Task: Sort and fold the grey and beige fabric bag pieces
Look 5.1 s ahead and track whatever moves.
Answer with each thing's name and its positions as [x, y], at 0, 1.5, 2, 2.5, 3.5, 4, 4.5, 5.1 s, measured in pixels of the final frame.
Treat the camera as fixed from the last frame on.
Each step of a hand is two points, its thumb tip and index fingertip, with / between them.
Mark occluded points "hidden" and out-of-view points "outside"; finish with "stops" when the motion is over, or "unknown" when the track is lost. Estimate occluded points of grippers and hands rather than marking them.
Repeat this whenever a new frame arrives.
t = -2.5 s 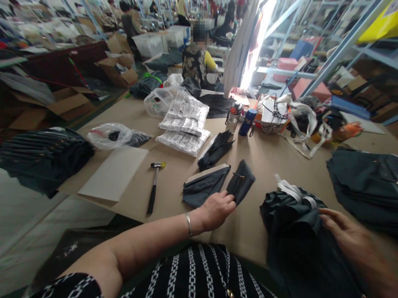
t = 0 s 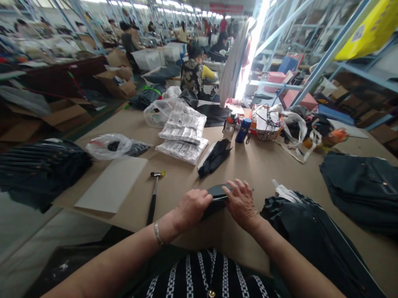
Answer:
grey fabric bag piece: [216, 199] [245, 243] [257, 233] [286, 223] hidden hidden hidden hidden
dark grey fabric bag piece: [215, 157] [215, 157] [215, 157] [215, 157] [215, 157] [216, 156] [218, 167] [214, 203]
left hand: [207, 201]/[207, 205] [216, 192]/[221, 187] [236, 171]/[239, 176] [260, 175]/[265, 179] [239, 161]/[240, 158] [207, 165]/[202, 167] [212, 183]/[214, 184] [197, 197]/[197, 198]

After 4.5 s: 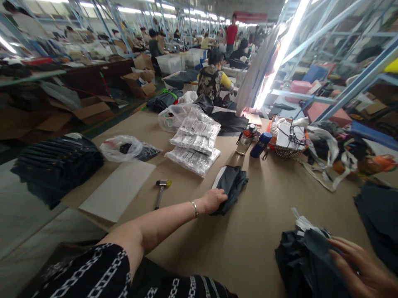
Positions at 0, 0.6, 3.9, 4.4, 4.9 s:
dark grey fabric bag piece: [231, 186] [224, 230] outside outside [331, 286]
stack of grey fabric bag pieces: [314, 267] [314, 267] [314, 267] [314, 267] outside
left hand: [220, 202]/[223, 203] [203, 216]/[203, 217] unknown
right hand: [333, 253]/[325, 241] [223, 208]/[216, 203] unknown

